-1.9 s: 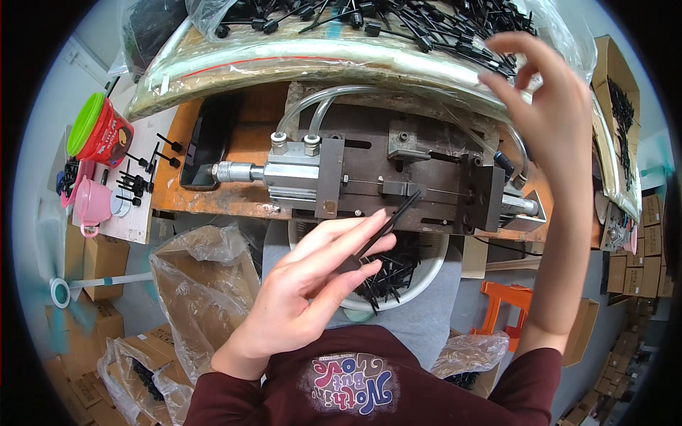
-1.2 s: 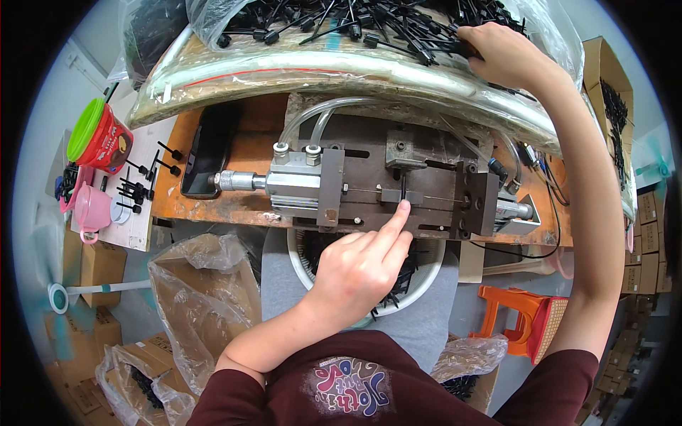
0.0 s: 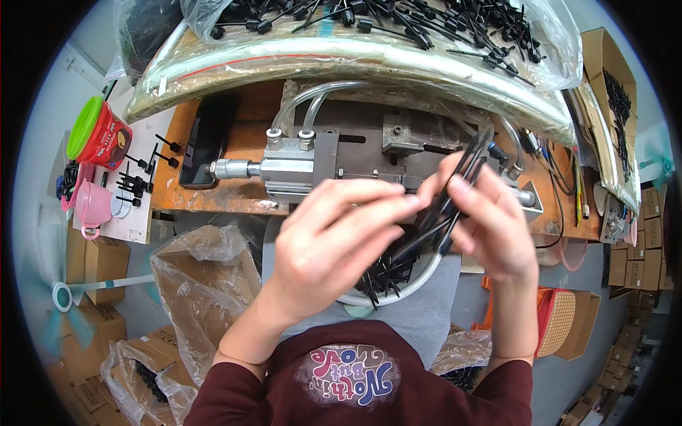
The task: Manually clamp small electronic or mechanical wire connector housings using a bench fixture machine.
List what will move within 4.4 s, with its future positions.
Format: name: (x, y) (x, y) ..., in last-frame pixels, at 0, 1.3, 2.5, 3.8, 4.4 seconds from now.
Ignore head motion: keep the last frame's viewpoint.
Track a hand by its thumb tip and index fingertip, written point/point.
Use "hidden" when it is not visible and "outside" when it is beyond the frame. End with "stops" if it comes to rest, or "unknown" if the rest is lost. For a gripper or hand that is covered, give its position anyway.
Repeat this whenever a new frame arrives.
bunch of black plastic wands: (450, 202) (436, 268) hidden hidden hidden
black plastic wand with cap: hidden hidden (463, 245) (400, 192) (393, 200)
left hand: (392, 231)/(408, 202) (422, 293)/(435, 263) (403, 284)/(419, 263) (394, 274)/(387, 246) (430, 44)/(417, 27)
right hand: (458, 176)/(444, 176) (415, 285)/(435, 252) (458, 239)/(456, 214) (404, 239)/(405, 224) (484, 110)/(487, 92)

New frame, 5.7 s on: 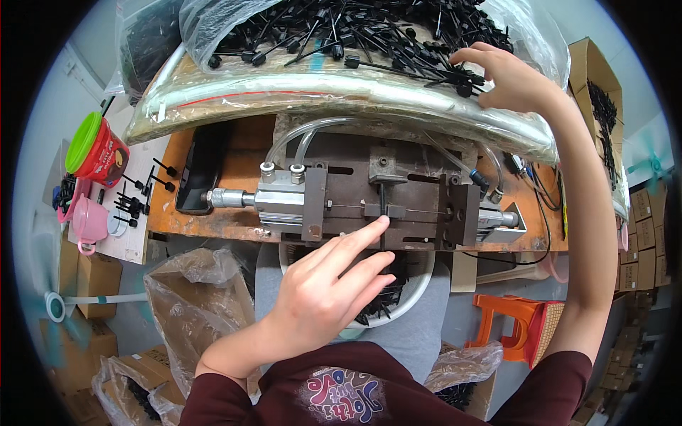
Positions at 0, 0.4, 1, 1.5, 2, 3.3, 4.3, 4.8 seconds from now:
black plastic wand with cap: (384, 213) (387, 213) (387, 207) (389, 209) (399, 246) hidden hidden hidden
bunch of black plastic wands: (467, 78) (471, 81) (485, 76) (515, 68) (555, 78) (467, 267) (477, 275) (441, 295)
black plastic wand with cap: hidden hidden hidden hidden hidden hidden (387, 207) (382, 235)
left hand: (383, 282)/(383, 257) (388, 273)/(387, 258) (388, 263)/(387, 246) (387, 262)/(387, 248) (390, 311)/(388, 294) (380, 265)/(384, 245) (381, 264)/(385, 245) (398, 307)/(416, 287)
right hand: (488, 95)/(457, 59) (488, 91)/(470, 68) (487, 83)/(482, 66) (500, 65)/(499, 64) (543, 57)/(528, 55) (463, 250)/(444, 250) (487, 249)/(440, 248) (442, 258)/(385, 253)

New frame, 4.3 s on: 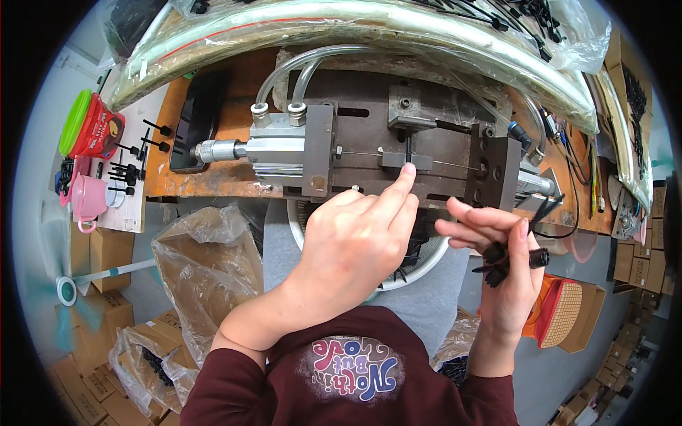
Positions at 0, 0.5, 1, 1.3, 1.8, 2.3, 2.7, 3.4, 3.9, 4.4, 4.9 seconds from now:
bunch of black plastic wands: (511, 250) (470, 271) (488, 278) (474, 262) hidden hidden hidden hidden hidden hidden hidden
black plastic wand with cap: (408, 158) (402, 191) hidden hidden hidden hidden hidden hidden hidden hidden hidden
black plastic wand with cap: hidden (455, 223) (409, 157) (407, 182) hidden hidden hidden hidden hidden hidden hidden
black plastic wand with cap: hidden hidden hidden hidden (503, 267) (499, 270) (412, 171) (411, 155) (411, 155) (412, 198) hidden
left hand: (399, 225)/(405, 203) (418, 280)/(442, 258) (399, 225)/(404, 204) (417, 269)/(434, 244) (400, 233)/(408, 212) (430, 267)/(438, 225) (392, 242)/(409, 213) (399, 224)/(407, 199) (400, 218)/(407, 201) (395, 261)/(404, 240) (381, 298)/(390, 279)
right hand: (526, 219)/(470, 212) (474, 225)/(405, 214) (496, 243)/(441, 258) (476, 225)/(457, 257) (486, 234)/(451, 250) (470, 237)/(478, 200) (452, 55)/outside (465, 10)/outside (467, 11)/outside outside outside

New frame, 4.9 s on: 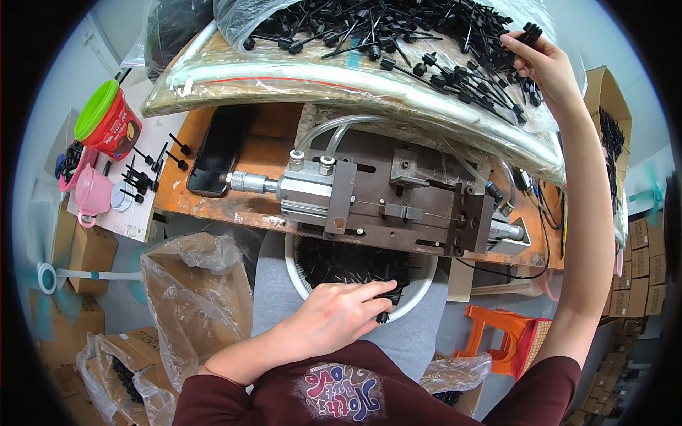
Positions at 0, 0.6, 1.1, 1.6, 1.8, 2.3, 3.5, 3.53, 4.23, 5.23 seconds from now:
bunch of black plastic wands: (522, 43) (470, 218) (496, 244) (482, 260) (466, 262) (510, 261) (480, 282) (481, 285) hidden hidden
black plastic wand with cap: hidden hidden hidden hidden hidden hidden hidden hidden (469, 272) (404, 230)
left hand: (372, 327)/(382, 309) (406, 287)/(423, 258) (391, 270)/(398, 254) (411, 281)/(418, 246) (426, 308)/(434, 271) (395, 273)/(398, 254) (393, 266)/(401, 246) (392, 264)/(400, 244) (396, 276)/(409, 252) (374, 323)/(381, 305)
right hand: (508, 42)/(505, 39) (452, 221)/(449, 219) (501, 241)/(498, 230) (482, 256)/(476, 248) (471, 257)/(461, 250) (509, 255)/(517, 243) (461, 268)/(486, 259) (462, 268)/(486, 257) (460, 262)/(469, 249) (401, 265)/(408, 254)

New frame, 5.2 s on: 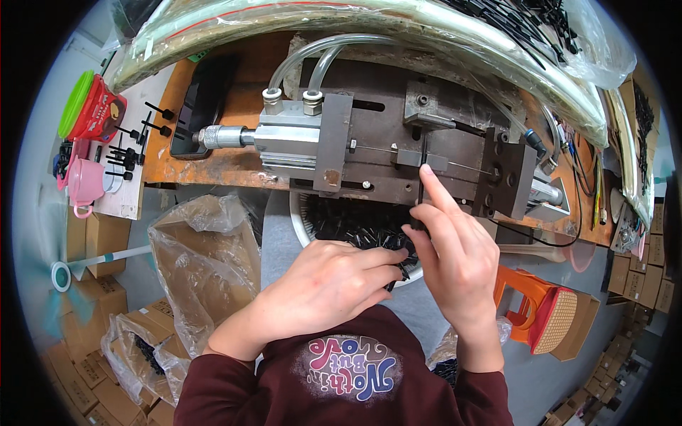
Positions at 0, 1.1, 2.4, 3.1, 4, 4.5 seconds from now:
bunch of black plastic wands: hidden (486, 5) (470, 241) (549, 217) (511, 240) (478, 256)
black plastic wand with cap: hidden hidden hidden (418, 158) (420, 176) hidden
left hand: (384, 296)/(392, 275) (387, 330)/(424, 260) (443, 249)/(446, 209) (404, 232)/(413, 207) (465, 258)/(480, 231) (438, 231)/(447, 209)
right hand: (417, 227)/(425, 214) (498, 23)/outside (441, 228)/(444, 173) (532, 197)/(532, 176) (500, 220)/(490, 192) (445, 233)/(441, 190)

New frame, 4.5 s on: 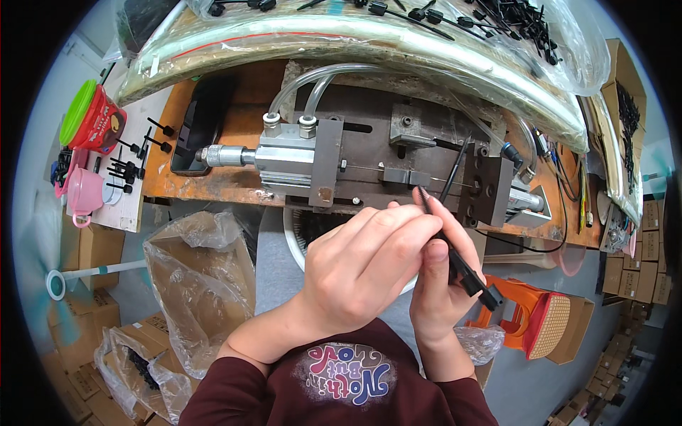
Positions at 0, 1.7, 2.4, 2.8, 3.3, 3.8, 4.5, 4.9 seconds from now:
bunch of black plastic wands: (460, 261) (461, 243) (501, 256) (505, 270) (439, 262) (482, 243) (503, 247) (516, 257)
black plastic wand with cap: hidden hidden (408, 178) (409, 172) (405, 201) hidden hidden hidden
left hand: (423, 240)/(429, 219) (430, 272)/(450, 246) (386, 244)/(400, 221) (387, 240)/(398, 217) (424, 291)/(430, 251) (406, 256)/(418, 214) (396, 251)/(401, 227) (396, 238)/(400, 218)
right hand: (429, 241)/(425, 203) (454, 238)/(436, 203) (493, 240)/(481, 207) (466, 239)/(485, 223) (425, 256)/(436, 227) (458, 240)/(461, 227) (474, 227)/(476, 203) (484, 243)/(487, 227)

